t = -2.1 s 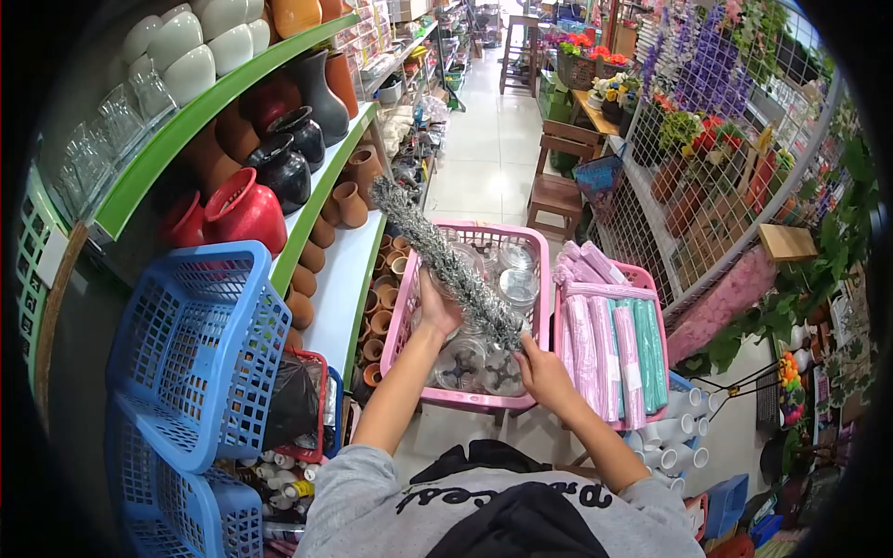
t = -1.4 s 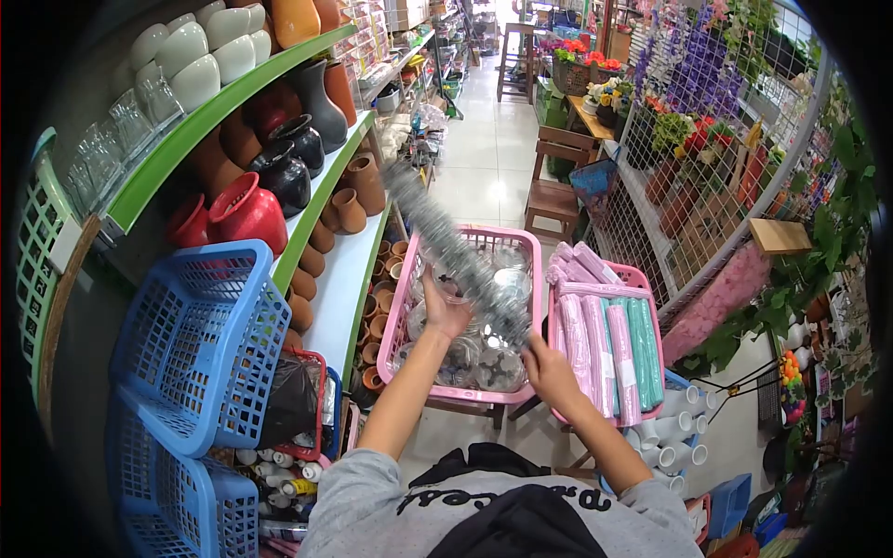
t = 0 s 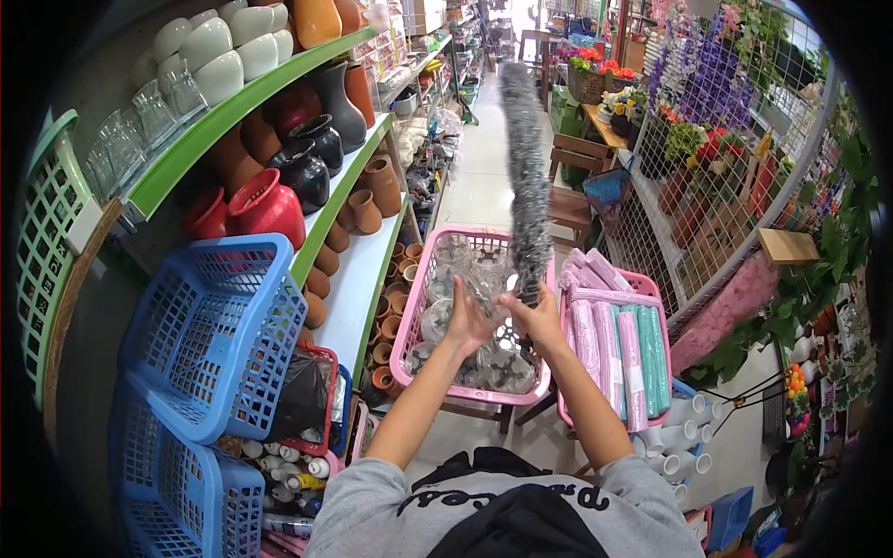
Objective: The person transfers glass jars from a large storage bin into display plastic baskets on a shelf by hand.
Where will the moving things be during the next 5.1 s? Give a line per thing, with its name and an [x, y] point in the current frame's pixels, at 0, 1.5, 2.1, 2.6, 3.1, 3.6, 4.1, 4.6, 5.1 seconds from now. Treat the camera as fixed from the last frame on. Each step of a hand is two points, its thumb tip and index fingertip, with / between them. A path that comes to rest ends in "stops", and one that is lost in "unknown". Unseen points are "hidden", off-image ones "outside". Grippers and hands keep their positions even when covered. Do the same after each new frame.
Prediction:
grey fluffy duster: [527, 195] [517, 225] [455, 261] [489, 258] [486, 247] [481, 250] [494, 242] [496, 239] [466, 276]
clear round jar: [484, 297] [482, 273] [460, 284] [466, 281] [469, 275] [470, 278] [466, 268] [477, 273] [468, 283]
left hand: [451, 274]/[494, 273] [488, 282]/[486, 261] [466, 301]/[469, 277] [481, 289]/[469, 271] [483, 282]/[469, 262] [487, 291]/[466, 277] [471, 267]/[462, 264] [454, 265]/[473, 262] [458, 268]/[470, 259]
right hand: [502, 298]/[511, 291] [553, 321]/[555, 324] [533, 344]/[540, 337] [541, 341]/[547, 343] [541, 342]/[546, 344] [539, 344]/[545, 347] [542, 333]/[547, 339] [534, 345]/[542, 345] [547, 353]/[556, 345]

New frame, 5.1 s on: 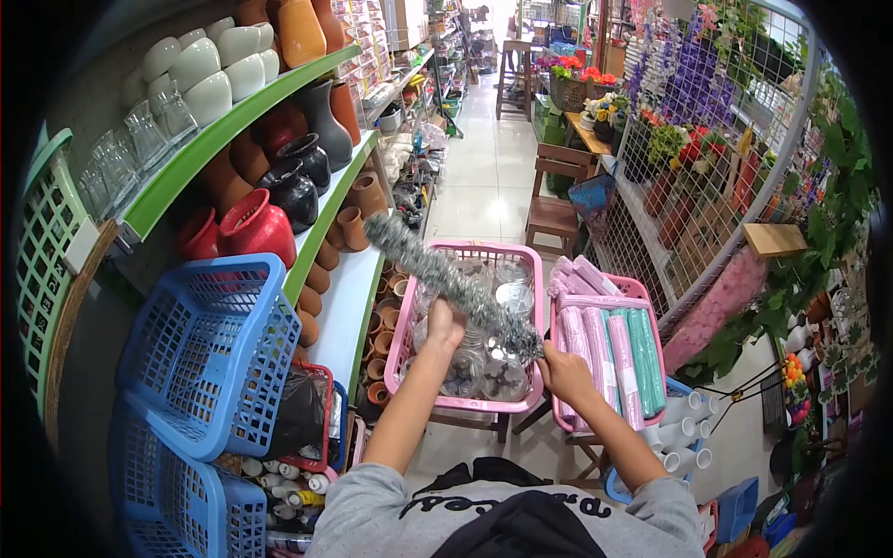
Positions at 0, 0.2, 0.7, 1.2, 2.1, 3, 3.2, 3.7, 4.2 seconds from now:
grey fluffy duster: [455, 289] [487, 256] [484, 264] [473, 289] stops
clear round jar: [458, 296] [458, 290] [463, 302] [457, 303] [463, 327] outside outside hidden hidden
left hand: [447, 281]/[458, 272] [449, 285]/[440, 271] [446, 300]/[440, 284] [437, 300]/[432, 284] [435, 334]/[434, 313] outside outside unknown
right hand: [539, 360]/[547, 352] [536, 348]/[543, 347] [528, 342]/[537, 338] [512, 347]/[517, 340] [490, 312]/[476, 299] outside outside unknown

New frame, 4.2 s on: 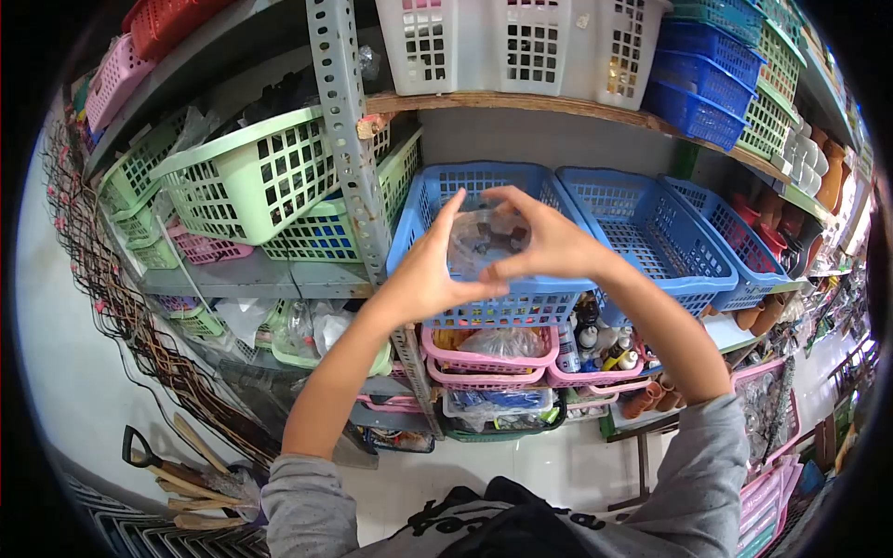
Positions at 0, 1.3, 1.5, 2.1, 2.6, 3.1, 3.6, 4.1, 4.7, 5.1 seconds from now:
left hand: [500, 293]/[465, 192] [458, 265]/[446, 256] [462, 270]/[445, 255] [464, 265]/[448, 248] [473, 237]/[455, 229] [535, 384]/[538, 357] [472, 493]/[470, 486] [489, 505]/[481, 501] [575, 461]/[570, 462] [724, 409]/[724, 408]
right hand: [494, 276]/[488, 198] [486, 261]/[495, 220] [498, 263]/[497, 235] [496, 258]/[504, 237] [496, 246]/[500, 219] [564, 371]/[571, 352] outside outside [607, 541]/[605, 543] [765, 456]/[769, 454]

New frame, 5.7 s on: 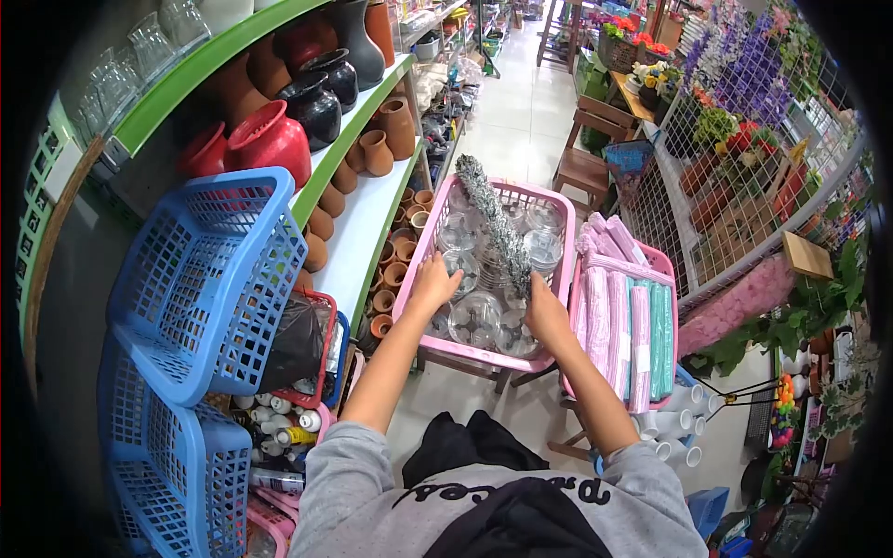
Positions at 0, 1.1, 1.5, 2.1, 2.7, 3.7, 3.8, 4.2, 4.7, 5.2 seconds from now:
grey fluffy duster: [497, 227] [526, 191] [522, 185] [523, 173] [475, 198] [474, 212] [468, 208] [470, 206] [512, 211] [501, 188]
clear round jar: [459, 272] [501, 252] [491, 249] [491, 235] [484, 236] [470, 235] [469, 236] [469, 236] [470, 217] [477, 220]
left hand: [459, 271]/[436, 253] [485, 247]/[484, 239] [450, 232]/[506, 234] [454, 213]/[501, 211] [458, 210]/[498, 203] [486, 247]/[479, 218] [482, 249]/[483, 221] [493, 241]/[479, 219] [471, 219]/[462, 207] [461, 207]/[461, 204]
right hand: [533, 306]/[536, 275] [520, 262]/[533, 256] [514, 253]/[522, 247] [551, 286]/[560, 265] [552, 305]/[556, 282] [560, 311]/[571, 304] [553, 315]/[565, 306] [546, 318]/[554, 312] [551, 308]/[555, 311] [551, 300]/[562, 294]

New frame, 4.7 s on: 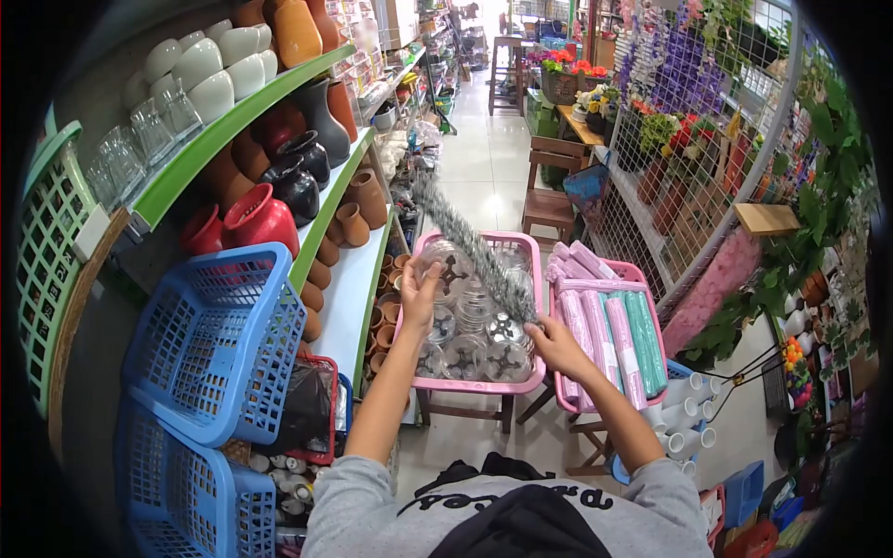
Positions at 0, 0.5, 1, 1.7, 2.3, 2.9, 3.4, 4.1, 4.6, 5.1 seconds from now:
grey fluffy duster: [476, 254] [463, 236] [433, 265] [455, 221] [453, 251] [439, 264] [452, 199] [471, 218] [464, 249] [478, 245]
clear round jar: [441, 265] [448, 267] [445, 282] [464, 281] [446, 275] [449, 279] [480, 297] [462, 282] [460, 288] [453, 287]
left hand: [442, 267]/[433, 258] [432, 259]/[433, 256] [444, 261]/[458, 260] [456, 273]/[477, 271] [419, 258]/[453, 247] [428, 260]/[456, 255] [459, 269]/[487, 270] [449, 273]/[457, 269] [447, 278]/[448, 268] [436, 286]/[439, 279]
right hand: [524, 329]/[530, 332] [522, 321]/[531, 315] [527, 336]/[533, 324] [504, 321]/[512, 318] [520, 329]/[530, 324] [518, 346]/[526, 340] [484, 312]/[486, 302] [515, 313]/[520, 313] [521, 327]/[529, 328] [519, 311]/[526, 313]

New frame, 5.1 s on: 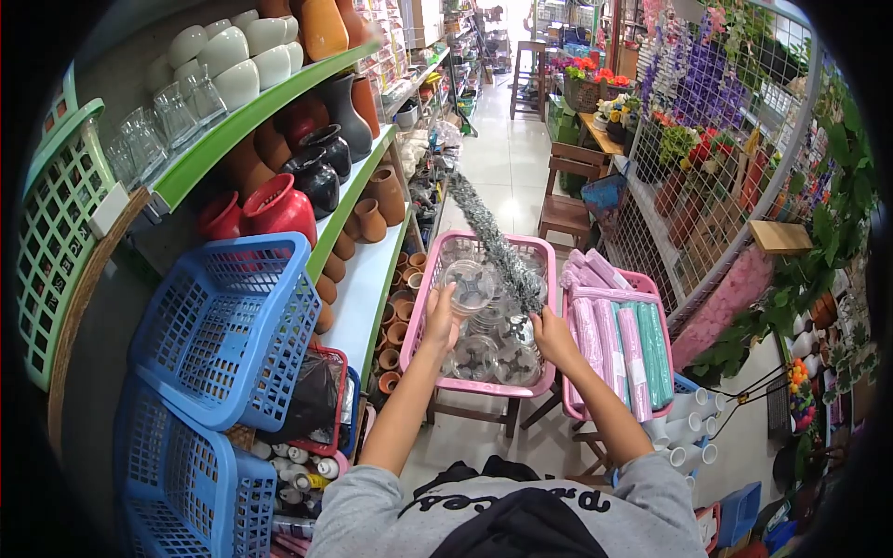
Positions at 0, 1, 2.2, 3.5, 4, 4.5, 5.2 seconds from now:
grey fluffy duster: [495, 247] [499, 275] stops
clear round jar: [469, 287] [474, 291] [455, 390] outside hidden hidden hidden
left hand: [452, 285]/[456, 278] [449, 284]/[467, 276] [447, 414]/[418, 363] outside unknown
right hand: [532, 315]/[540, 317] [513, 306]/[521, 282] [462, 428]/[465, 334] outside unknown

